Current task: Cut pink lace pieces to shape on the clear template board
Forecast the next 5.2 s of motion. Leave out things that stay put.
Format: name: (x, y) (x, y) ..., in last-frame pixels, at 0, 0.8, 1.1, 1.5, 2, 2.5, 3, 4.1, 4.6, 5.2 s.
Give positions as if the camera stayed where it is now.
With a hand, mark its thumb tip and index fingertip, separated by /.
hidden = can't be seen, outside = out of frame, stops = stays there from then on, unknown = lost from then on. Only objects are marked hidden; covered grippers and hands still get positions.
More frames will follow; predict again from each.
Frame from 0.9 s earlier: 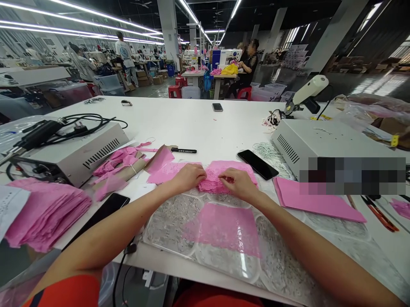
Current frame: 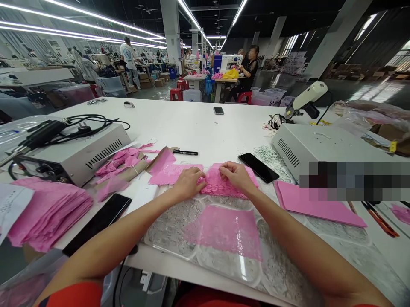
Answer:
pink lace piece: (215, 177) (263, 159) (320, 208) (319, 250) (316, 250) (316, 250) (316, 250) hidden hidden hidden
plain pink fabric piece: hidden hidden hidden hidden hidden hidden (313, 200) (324, 252) (318, 250) (322, 249)
plain pink fabric piece: hidden hidden hidden hidden hidden hidden (318, 201) (335, 254) (331, 257) (335, 261)
left hand: (206, 183)/(205, 180) (252, 170)/(250, 172) (281, 213)/(281, 216) (296, 259)/(301, 265) (294, 198)/(290, 193) (292, 198)/(287, 197) (300, 195)/(294, 189) (293, 248)/(289, 254) (289, 272)/(291, 263) (288, 253)/(290, 261)
right hand: (219, 168)/(220, 173) (286, 151)/(280, 156) (366, 223)/(357, 227) (378, 282)/(376, 288) (362, 233)/(356, 234) (341, 217)/(337, 220) (324, 209)/(321, 205) (352, 281)/(337, 274) (355, 285)/(340, 284) (349, 287)/(341, 278)

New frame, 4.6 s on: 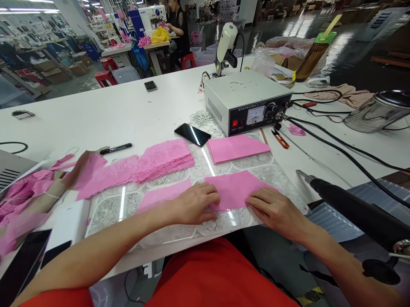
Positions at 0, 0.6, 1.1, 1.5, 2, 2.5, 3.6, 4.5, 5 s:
plain pink fabric piece: (232, 189) (233, 188) (232, 186) (209, 197) (171, 208) (176, 204) (167, 207) (168, 209) (170, 192)
left hand: (214, 217)/(215, 209) (211, 204)/(211, 209) (206, 203)/(210, 208) (192, 182)/(198, 192) (162, 192)/(158, 197) (158, 205)/(156, 205) (140, 213)/(144, 212) (137, 218)/(143, 212) (151, 213)/(160, 208)
right hand: (252, 202)/(246, 205) (249, 206)/(246, 201) (257, 189)/(250, 190) (205, 181)/(198, 183) (163, 205)/(153, 213) (198, 186)/(198, 189) (200, 206)/(200, 211) (194, 214)/(196, 218) (229, 199)/(223, 200)

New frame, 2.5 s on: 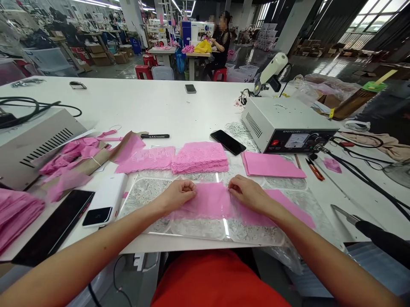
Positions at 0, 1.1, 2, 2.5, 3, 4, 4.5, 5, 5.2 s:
plain pink fabric piece: (209, 200) (201, 200) (202, 202) (193, 189) stops
black handheld ultrasonic cutting tool: (388, 239) (388, 239) (388, 239) (388, 239) (388, 239) outside outside outside outside
left hand: (199, 195)/(195, 195) (178, 198)/(179, 198) (173, 202)/(176, 199) (191, 201)/(197, 199) (267, 212)/(284, 207) (299, 224)/(315, 217) (297, 227)/(315, 221) stops
right hand: (232, 189)/(230, 192) (235, 209)/(233, 213) (229, 215)/(228, 219) (267, 210)/(260, 209) (349, 228)/(342, 233) outside outside outside outside

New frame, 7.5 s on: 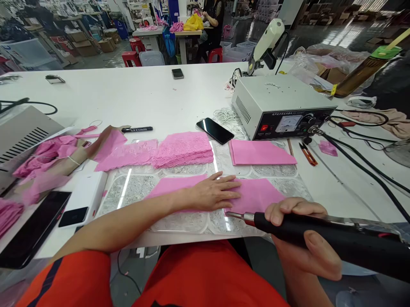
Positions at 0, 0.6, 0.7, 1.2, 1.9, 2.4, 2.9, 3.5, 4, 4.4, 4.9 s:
black handheld ultrasonic cutting tool: (330, 237) (324, 235) (323, 235) (313, 235) (289, 228) (285, 226) (282, 226) (227, 212) (163, 213) (145, 216) (144, 215)
right hand: (309, 231)/(297, 213) (303, 230)/(293, 214) (301, 229)/(292, 216) (301, 234)/(290, 215) (273, 223)/(265, 207) (269, 221)/(263, 204) (261, 219)/(257, 208) (228, 212)/(221, 196) (155, 210)/(153, 197) (136, 214)/(136, 201) (135, 212)/(135, 204)

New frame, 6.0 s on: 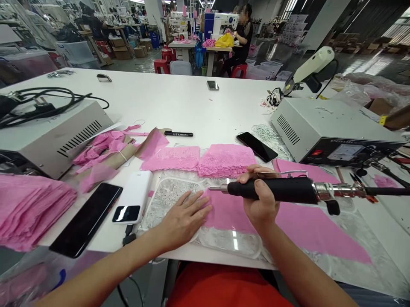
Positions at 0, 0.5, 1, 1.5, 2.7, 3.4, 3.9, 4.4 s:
black handheld ultrasonic cutting tool: (275, 189) (270, 189) (334, 193) (352, 201) (372, 209) (368, 209) (388, 227) (385, 226)
left hand: (203, 218)/(213, 208) (203, 218)/(212, 207) (201, 215)/(211, 206) (201, 215)/(214, 202) (200, 222)/(217, 212) (199, 223)/(215, 212) (199, 225)/(215, 214) (198, 227)/(211, 216)
right hand: (256, 181)/(257, 173) (250, 181)/(252, 177) (309, 184)/(307, 176) (328, 191)/(326, 185) (341, 199)/(338, 192) (334, 199)/(331, 194) (355, 217)/(348, 208) (349, 215)/(343, 206)

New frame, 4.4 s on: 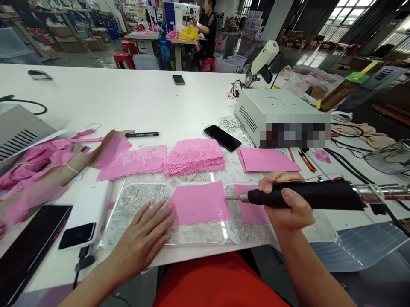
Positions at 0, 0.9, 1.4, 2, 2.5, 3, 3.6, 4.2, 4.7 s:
black handheld ultrasonic cutting tool: (304, 195) (262, 178) (243, 176) (221, 180) (212, 181) (205, 191) (193, 202) (186, 206) (218, 193)
left hand: (165, 232)/(177, 217) (161, 235)/(171, 220) (158, 241)/(167, 224) (156, 246)/(165, 226) (155, 250)/(162, 229) (153, 254)/(160, 232) (149, 260)/(158, 238) stops
right hand: (282, 191)/(279, 183) (244, 173)/(245, 170) (225, 172)/(226, 167) (206, 176)/(206, 171) (195, 179)/(197, 175) (190, 188)/(190, 182) (178, 199)/(178, 193) (172, 204)/(170, 198) (202, 191)/(199, 183)

